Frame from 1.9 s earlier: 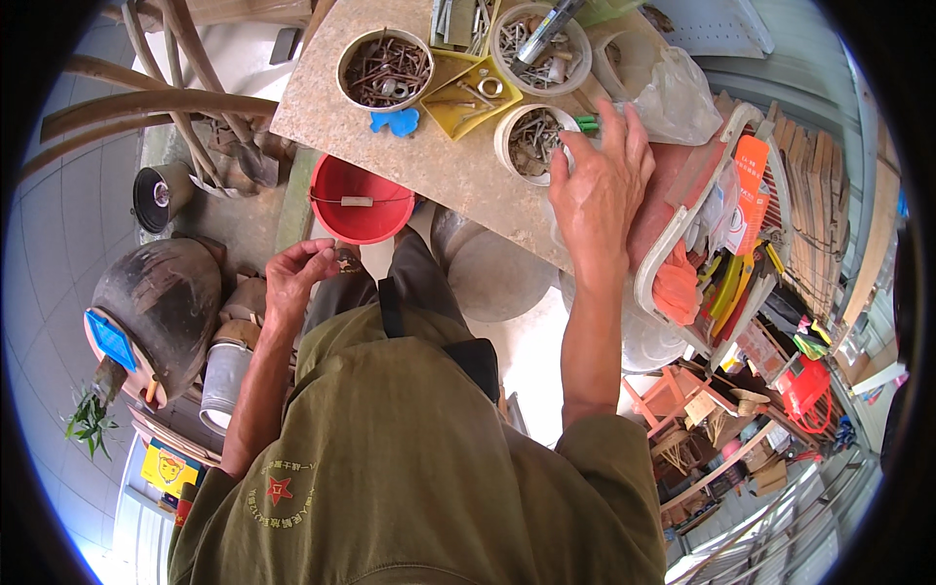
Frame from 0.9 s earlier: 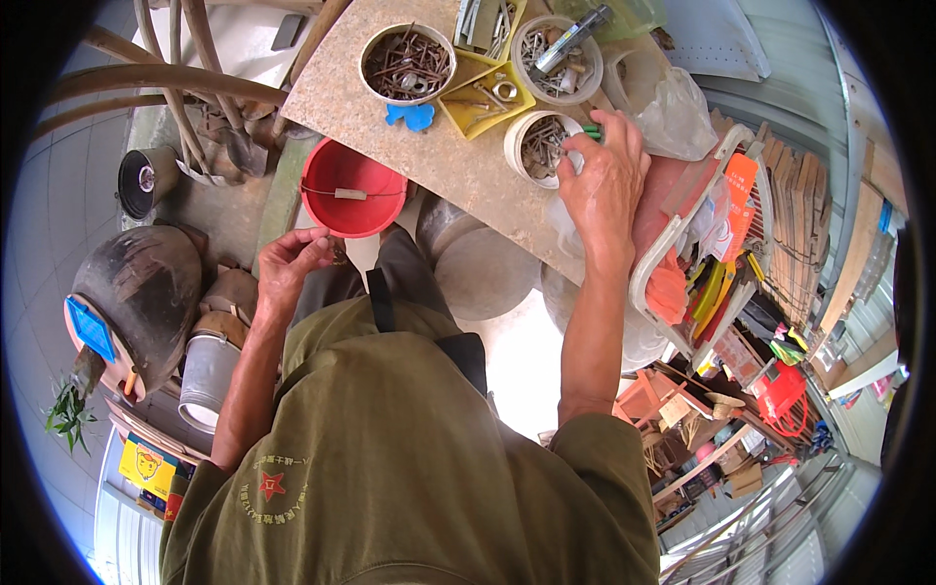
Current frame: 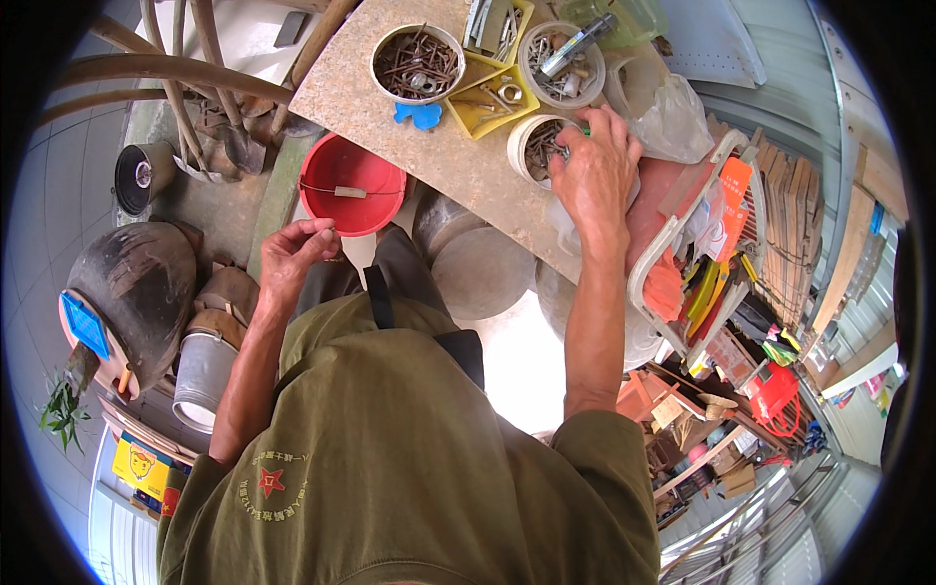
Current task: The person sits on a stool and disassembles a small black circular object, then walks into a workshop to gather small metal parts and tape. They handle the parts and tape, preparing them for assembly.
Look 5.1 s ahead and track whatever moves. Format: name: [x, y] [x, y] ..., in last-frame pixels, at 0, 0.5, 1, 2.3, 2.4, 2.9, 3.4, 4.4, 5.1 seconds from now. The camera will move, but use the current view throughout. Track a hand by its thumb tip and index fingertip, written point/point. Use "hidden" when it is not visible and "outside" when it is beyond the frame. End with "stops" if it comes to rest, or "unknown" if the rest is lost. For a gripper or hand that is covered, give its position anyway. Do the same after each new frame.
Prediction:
small metal fitting: [333, 241] [328, 248] [340, 223] [326, 212] [327, 211] [330, 214] [338, 214] [355, 214] [423, 208]
short silver bolt: hidden hidden hidden hidden hidden hidden hidden [579, 165] [473, 210]
left hand: [326, 232]/[330, 223] [324, 231]/[328, 223] [329, 227]/[334, 199] [313, 215]/[329, 198] stops
right hand: [562, 157]/[564, 141] [571, 159]/[573, 150] [569, 155]/[569, 141] [584, 162]/[579, 156] [581, 165]/[580, 156] [571, 157]/[573, 141] [555, 150]/[558, 135] [579, 174]/[589, 166] [480, 220]/[479, 198]

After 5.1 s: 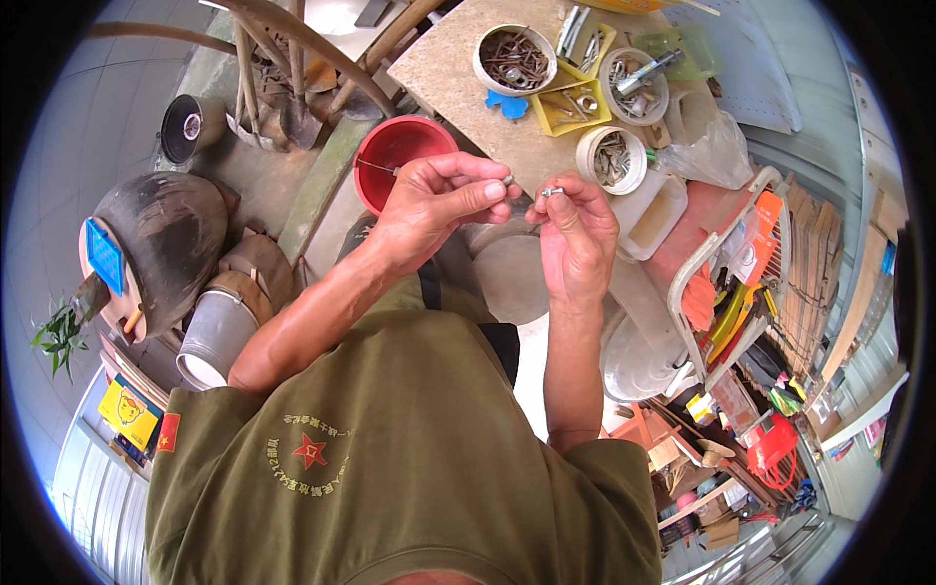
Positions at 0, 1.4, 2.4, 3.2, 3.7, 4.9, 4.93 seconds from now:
small metal fitting: [507, 181] [473, 183] [437, 223] [437, 220] [436, 218] [435, 209] [436, 207]
short silver bolt: [551, 192] [485, 187] [611, 204] hidden hidden hidden hidden
left hand: [489, 187]/[501, 170] [461, 193]/[462, 178] [433, 204]/[433, 200] [427, 213]/[426, 210] [422, 210]/[420, 207] [419, 198]/[418, 198] [420, 197]/[418, 197]
right hand: [556, 201]/[558, 182] [483, 201]/[489, 183] [610, 212]/[621, 206] [594, 194]/[606, 178] [597, 201]/[613, 187] [599, 205]/[607, 179] [595, 203]/[602, 178]

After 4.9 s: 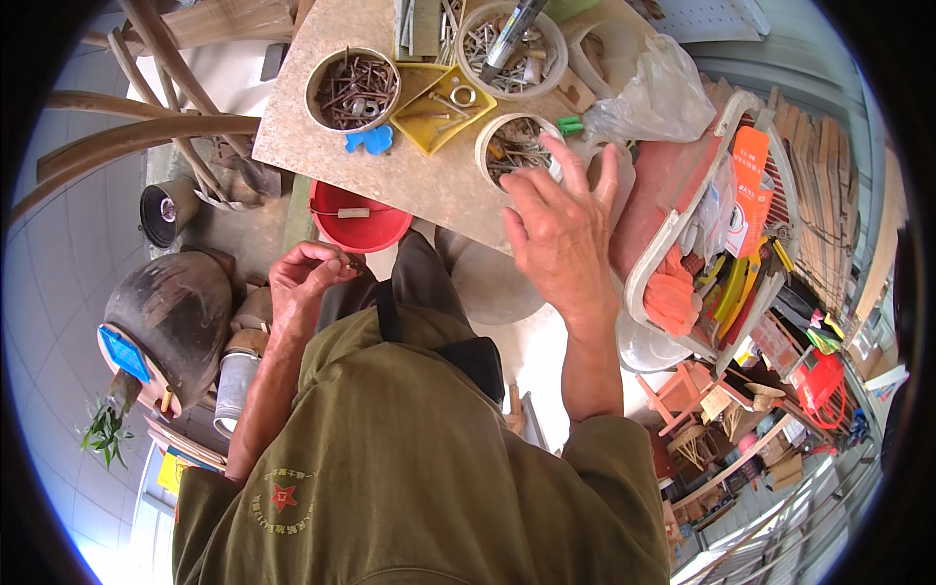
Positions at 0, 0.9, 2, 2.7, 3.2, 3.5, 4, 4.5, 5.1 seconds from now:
small metal fitting: [354, 265] [334, 267] [327, 265] [330, 259] [318, 261] [307, 262] stops
black and silver cylindrical tool: [510, 38] [525, 23] [586, 51] [511, 22] stops
left hand: [334, 262]/[335, 261] [327, 260]/[327, 256] [311, 249]/[314, 249] [320, 250]/[321, 244] [310, 253]/[310, 249] [300, 258]/[300, 254] [297, 257]/[298, 253] unknown
right hand: [518, 211]/[514, 181] [507, 36]/[534, 51] [548, 45]/[554, 40] [524, 64]/[553, 73] [377, 107]/[381, 79] [399, 73]/[399, 67] [410, 85]/[413, 84] [396, 93]/[379, 83] [412, 126]/[394, 107]

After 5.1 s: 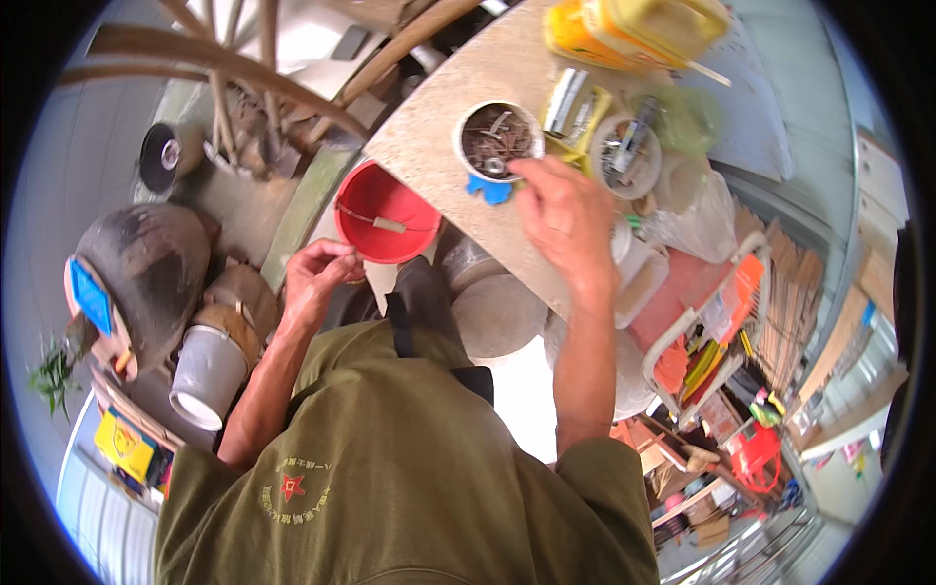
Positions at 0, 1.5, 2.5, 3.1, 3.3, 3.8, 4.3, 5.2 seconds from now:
crumpled orange plastic bag: [668, 366] [668, 366] [664, 339] [648, 318] [648, 321] [647, 345] stops
tool with red ribbed handle: hidden [681, 340] [681, 340] [681, 340] [681, 340] [672, 341] [674, 343] [733, 362]
left hand: [345, 257]/[347, 255] [363, 264]/[361, 260] [328, 251]/[325, 247] [335, 251]/[332, 245] [343, 251]/[339, 246] stops
right hand: [529, 187]/[518, 164] [581, 365]/[610, 358] [650, 354]/[662, 365] [634, 350]/[649, 353] [637, 352]/[659, 352] [661, 342]/[674, 337] [661, 342]/[671, 331] [708, 332]/[722, 330]

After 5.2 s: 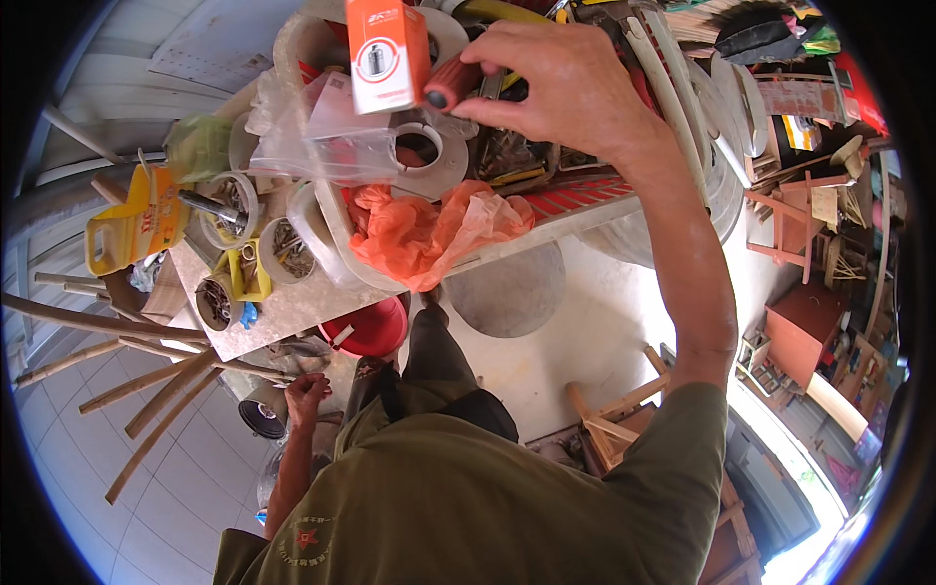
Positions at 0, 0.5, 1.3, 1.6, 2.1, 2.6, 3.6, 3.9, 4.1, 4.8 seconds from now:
crumpled orange plastic bag: [431, 230] [431, 230] [420, 200] [435, 128] [462, 154] [445, 205] [467, 212] stops
tool with red ribbed handle: [453, 82] [451, 134] stops
clear zip bag with black item: [333, 135] [333, 135] [333, 135] [333, 135] [333, 135] [333, 135] [333, 135] [353, 33] [373, 51] [381, 16]
white plastic spool: [423, 152] [423, 152] hidden hidden [427, 100] [444, 157] stops
small crumpled clear bag: hidden hidden hidden hidden hidden [430, 104] [470, 86] [479, 106] [485, 120] [485, 120]
right hand: [478, 93]/[480, 62] [535, 150]/[543, 148] [451, 197]/[443, 158] [467, 130]/[456, 97] [522, 158]/[484, 111] [529, 200]/[488, 158] [514, 71]/[516, 55] [411, 76]/[378, 48] [421, 53]/[410, 21] [413, 17]/outside

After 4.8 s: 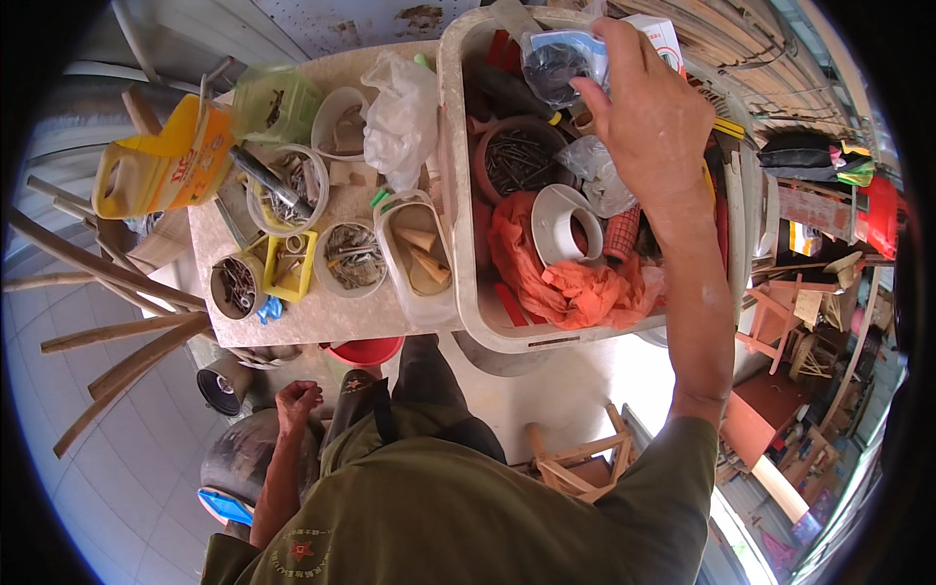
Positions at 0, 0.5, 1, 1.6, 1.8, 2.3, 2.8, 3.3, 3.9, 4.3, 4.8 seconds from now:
left hand: [313, 388]/[314, 385] [315, 391]/[317, 388] [315, 390]/[317, 389] [314, 387]/[315, 385] [315, 386]/[317, 385] [316, 387]/[317, 386] [316, 388]/[318, 387] [318, 389]/[319, 387] [326, 392]/[326, 390] [329, 400]/[329, 397] [330, 406]/[331, 403]
right hand: [585, 79]/[597, 50] [551, 166]/[547, 160] [560, 138]/[548, 125] [559, 149]/[549, 141] [556, 155]/[552, 153] [562, 154]/[553, 153] [557, 138]/[544, 133] [555, 136]/[544, 129] [554, 155]/[541, 145] [544, 155]/[540, 145] [480, 288]/[464, 274]

